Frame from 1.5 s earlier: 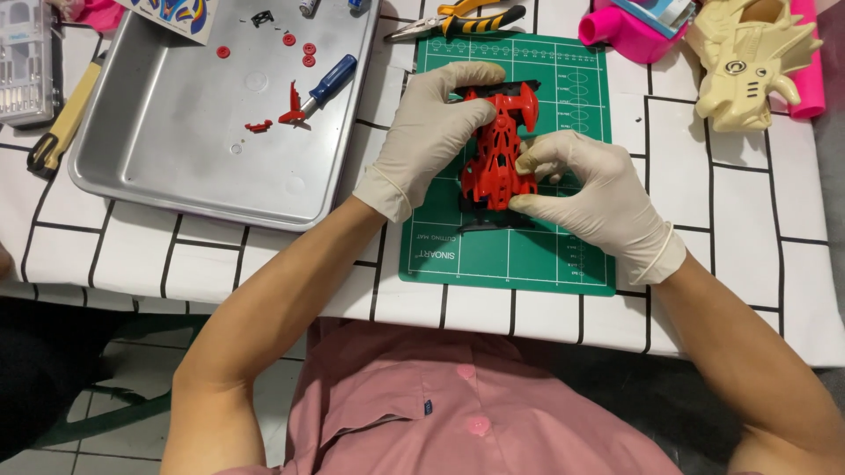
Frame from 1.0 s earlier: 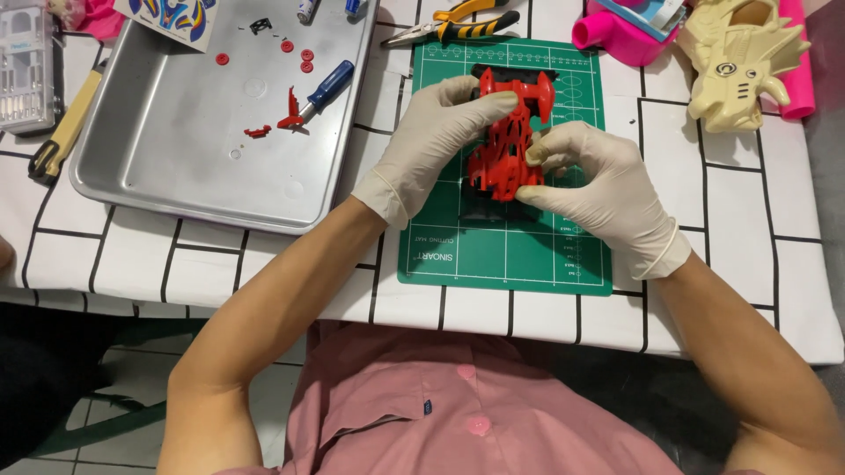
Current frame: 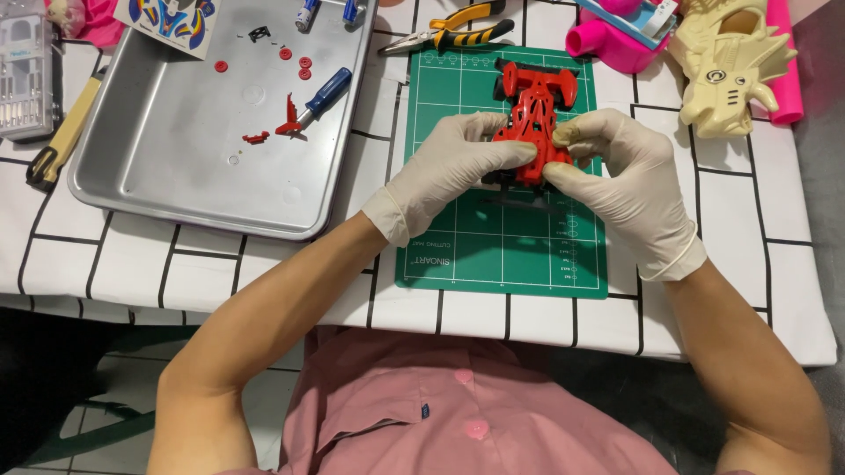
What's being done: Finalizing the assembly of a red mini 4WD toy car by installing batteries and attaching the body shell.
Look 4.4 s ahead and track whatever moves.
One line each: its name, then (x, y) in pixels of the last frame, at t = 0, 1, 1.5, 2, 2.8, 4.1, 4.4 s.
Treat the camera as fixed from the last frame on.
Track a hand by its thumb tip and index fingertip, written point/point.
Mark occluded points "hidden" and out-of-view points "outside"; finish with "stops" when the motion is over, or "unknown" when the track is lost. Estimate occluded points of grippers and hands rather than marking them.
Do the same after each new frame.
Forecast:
red mini 4WD toy car: (531, 125) (531, 132) (529, 128) (525, 131) (522, 132) (434, 36) (431, 9)
left hand: (536, 149)/(537, 132) (534, 151)/(534, 153) (535, 154)/(530, 143) (533, 146)/(516, 150) (532, 146)/(515, 152) (415, 67)/(437, 47) (387, 65)/(406, 47)
right hand: (547, 166)/(558, 137) (543, 168)/(557, 143) (543, 170)/(556, 141) (539, 175)/(550, 145) (528, 176)/(541, 138) (421, 99)/(412, 92) (296, 41)/(296, 42)

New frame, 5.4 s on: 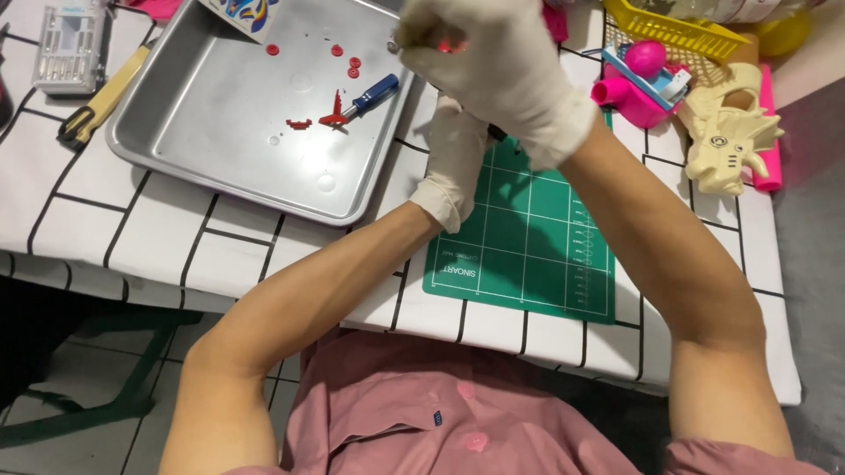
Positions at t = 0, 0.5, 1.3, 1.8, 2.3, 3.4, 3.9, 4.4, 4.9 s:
red mini 4WD toy car: (456, 47) (525, 114) (534, 118) (531, 121) (531, 118) (531, 122) (531, 115) stops
small black plastic clip: hidden (618, 148) (588, 163) (583, 164) hidden hidden hidden (589, 153) (589, 154)
left hand: (482, 96)/(485, 99) (542, 120)/(536, 115) (566, 127)/(537, 118) (564, 130)/(534, 122) (565, 130)/(533, 119) (563, 133)/(530, 118) (565, 136)/(529, 114) (571, 132)/(532, 105) (564, 135)/(525, 109)
right hand: (404, 45)/(403, 46) (613, 156)/(615, 130) (572, 152)/(587, 146) (567, 159)/(581, 152) (572, 158)/(582, 158) (576, 158)/(585, 159) (577, 156)/(588, 153) (580, 149)/(596, 142) (571, 149)/(591, 141)

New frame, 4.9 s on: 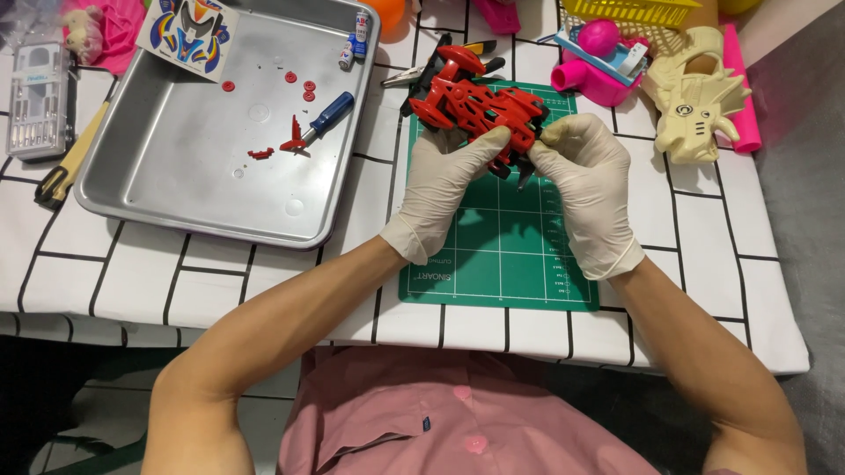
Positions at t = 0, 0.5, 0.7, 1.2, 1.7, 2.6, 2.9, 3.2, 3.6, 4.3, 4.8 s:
red mini 4WD toy car: (478, 108) (479, 107) (478, 107) (470, 108) (473, 109) (473, 104) (472, 103) (504, 116) (518, 126) (507, 136) (476, 114)
left hand: (508, 126)/(475, 105) (507, 126)/(476, 107) (504, 126)/(478, 109) (500, 109)/(480, 99) (503, 113)/(482, 102) (503, 114)/(481, 103) (504, 111)/(477, 97) (526, 137)/(507, 110) (544, 153)/(530, 122) (513, 138)/(511, 135) (488, 116)/(488, 116)
right hand: (524, 138)/(542, 128) (527, 141)/(543, 132) (527, 143)/(542, 133) (512, 155)/(535, 121) (514, 154)/(538, 125) (513, 157)/(541, 127) (512, 156)/(538, 131) (545, 137)/(566, 94) (517, 148)/(549, 80) (520, 147)/(534, 98) (506, 154)/(510, 124)

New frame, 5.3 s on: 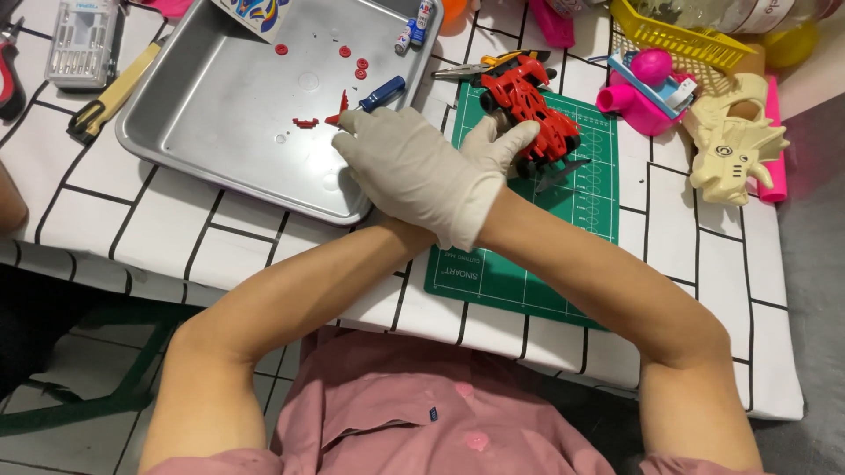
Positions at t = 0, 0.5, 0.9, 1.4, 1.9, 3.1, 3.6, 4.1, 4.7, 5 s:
red mini 4WD toy car: (531, 111) (533, 109) (533, 111) (535, 110) (549, 124) (560, 140) (560, 148) (559, 147) stops
red T-shaped body piece: (341, 111) (344, 112) (346, 113) (351, 115) (622, 180) (599, 172) (595, 171) (590, 171) stops
left hand: (535, 123)/(529, 113) (535, 122)/(529, 114) (542, 121)/(528, 115) (530, 123)/(531, 111) (558, 136)/(553, 127) (569, 150)/(548, 134) (579, 149)/(559, 139) (581, 149)/(556, 140) stops
right hand: (356, 153)/(368, 156) (353, 137)/(355, 143) (355, 134)/(349, 142) (370, 114)/(329, 109) (634, 176)/(638, 151) (598, 177)/(612, 176) (593, 178)/(608, 182) (592, 181)/(605, 177) (585, 186)/(595, 183) (582, 188)/(592, 187)

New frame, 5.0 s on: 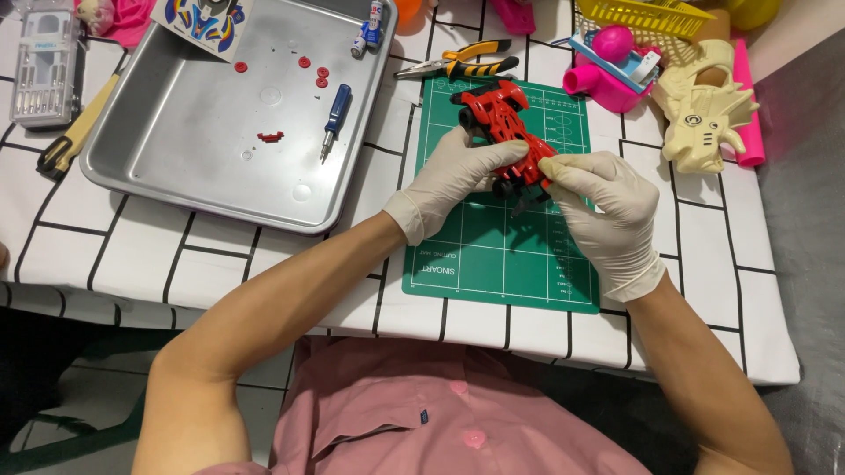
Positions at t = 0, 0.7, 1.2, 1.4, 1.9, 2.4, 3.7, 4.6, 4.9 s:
red T-shaped body piece: (539, 158) (537, 162) (533, 168) (534, 167) (533, 171) (540, 172) (543, 174) stops
left hand: (530, 142)/(507, 130) (528, 145)/(502, 130) (529, 151)/(503, 135) (528, 150)/(503, 135) (529, 147)/(501, 133) (544, 164)/(511, 141) (545, 155)/(518, 134) stops

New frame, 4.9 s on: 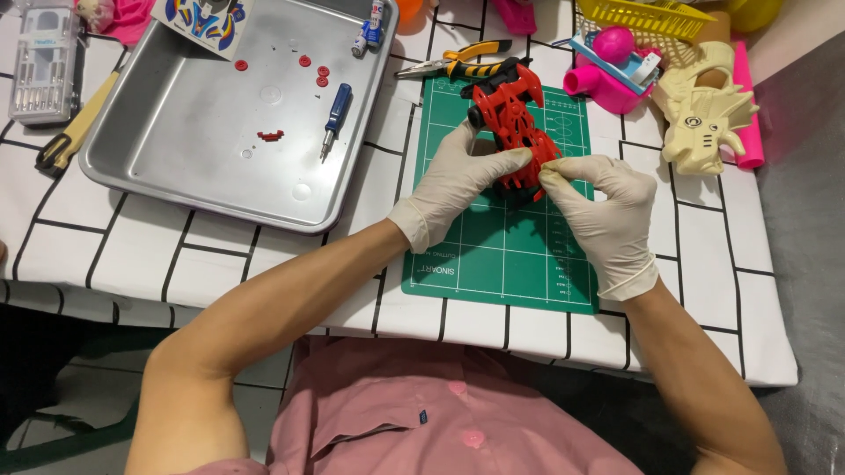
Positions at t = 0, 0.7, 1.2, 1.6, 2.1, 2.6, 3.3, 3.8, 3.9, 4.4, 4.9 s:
red mini 4WD toy car: (515, 131) (522, 135) (530, 139) (534, 144) (518, 141) (515, 152) (510, 166) stops
red T-shaped body piece: (539, 178) (533, 185) (533, 193) (533, 199) (521, 187) (514, 194) (509, 195) (509, 194) (509, 194) (509, 194) hidden
small red roller ring: (322, 82) (322, 82) (322, 82) (322, 82) (322, 82) (322, 82) (322, 82) hidden hidden hidden (550, 172)
left hand: (543, 150)/(518, 123) (533, 141)/(521, 125) (546, 152)/(537, 129) (553, 153)/(544, 131) (530, 143)/(523, 137) (520, 156)/(498, 138) (490, 144)/(473, 152) (330, 78)/(330, 68) (325, 81)/(321, 66) (369, 65)/(378, 54) (545, 172)/(550, 154)
right hand: (538, 173)/(549, 165) (533, 176)/(548, 176) (533, 176)/(554, 178) (529, 175)/(550, 176) (547, 170)/(551, 161) (525, 194)/(524, 163) (523, 196)/(522, 172) (541, 191)/(545, 142) (540, 194)/(553, 132) (567, 180)/(588, 115) (557, 181)/(589, 139)

